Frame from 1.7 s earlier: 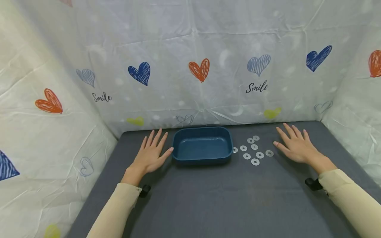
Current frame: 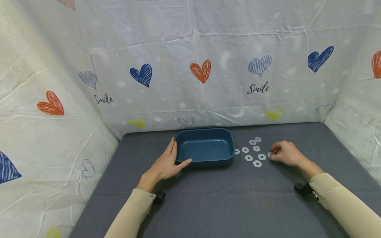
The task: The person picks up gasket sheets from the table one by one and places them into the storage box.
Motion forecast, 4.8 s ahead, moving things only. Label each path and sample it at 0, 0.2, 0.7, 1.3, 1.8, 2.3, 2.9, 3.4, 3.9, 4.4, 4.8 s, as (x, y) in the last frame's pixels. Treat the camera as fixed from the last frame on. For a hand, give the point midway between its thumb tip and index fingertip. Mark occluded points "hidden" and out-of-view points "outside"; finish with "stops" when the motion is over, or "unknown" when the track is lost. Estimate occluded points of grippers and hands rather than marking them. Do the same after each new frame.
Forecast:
round silver metal gasket: (271, 155) (271, 155) (270, 155) (270, 152) (262, 147) (249, 145) (232, 143) (219, 141) (203, 142) (194, 143) (189, 144)
right hand: (256, 153) (256, 154) (256, 154) (256, 151) (248, 147) (236, 145) (219, 143) (206, 141) (190, 142) (182, 142) (176, 144)

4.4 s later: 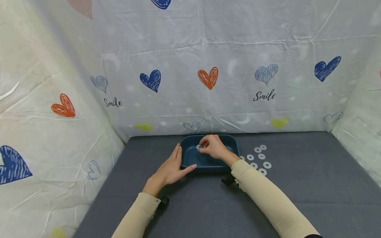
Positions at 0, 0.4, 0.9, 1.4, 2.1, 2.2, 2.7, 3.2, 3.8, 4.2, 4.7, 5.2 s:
round silver metal gasket: (199, 147) (194, 149) (192, 153) stops
right hand: (187, 146) (182, 148) (179, 151) (180, 152) (185, 151) (186, 150) (193, 151) (200, 151) (219, 151) (232, 153) (248, 156) (252, 161)

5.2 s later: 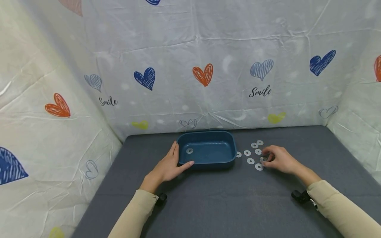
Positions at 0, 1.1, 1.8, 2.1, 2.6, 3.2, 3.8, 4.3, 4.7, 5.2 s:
round silver metal gasket: (263, 160) (264, 160) (265, 159) (265, 156) (261, 154) (252, 152) (240, 150) (229, 149) (221, 149) (210, 151)
right hand: (248, 157) (249, 159) (249, 159) (250, 156) (246, 154) (239, 152) (226, 150) (215, 150) (208, 150) (197, 151)

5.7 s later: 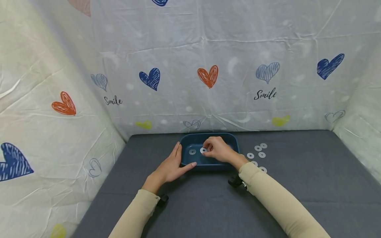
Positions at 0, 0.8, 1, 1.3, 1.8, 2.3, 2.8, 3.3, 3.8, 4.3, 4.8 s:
round silver metal gasket: (204, 151) (193, 157) stops
right hand: (191, 150) (181, 156) (181, 156) (182, 155) (191, 154) (203, 155) (219, 155) (236, 159) (245, 164) (247, 168) (247, 167)

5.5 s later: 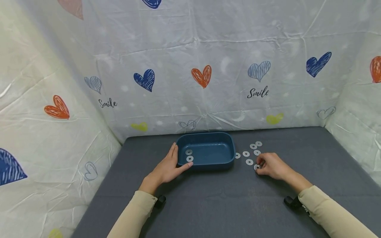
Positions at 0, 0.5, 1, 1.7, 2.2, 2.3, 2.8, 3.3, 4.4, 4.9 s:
round silver metal gasket: (257, 167) (258, 167) (259, 163) (253, 156) (247, 153) (246, 152) (238, 151) (233, 149) (217, 147) (212, 148)
right hand: (243, 166) (244, 166) (244, 162) (239, 156) (233, 153) (232, 153) (225, 151) (219, 149) (204, 148) (198, 148)

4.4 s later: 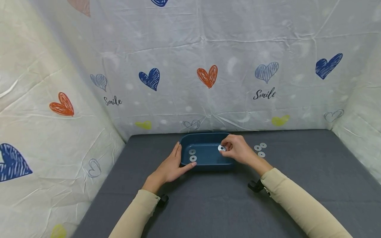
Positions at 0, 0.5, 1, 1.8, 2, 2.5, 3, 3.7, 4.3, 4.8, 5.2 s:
round silver metal gasket: (221, 148) (216, 149) (211, 147) (201, 146) (200, 146) (200, 149) stops
right hand: (208, 148) (202, 149) (197, 147) (188, 146) (188, 146) (187, 148) (187, 148) (197, 149) (206, 150) (216, 152) (226, 154)

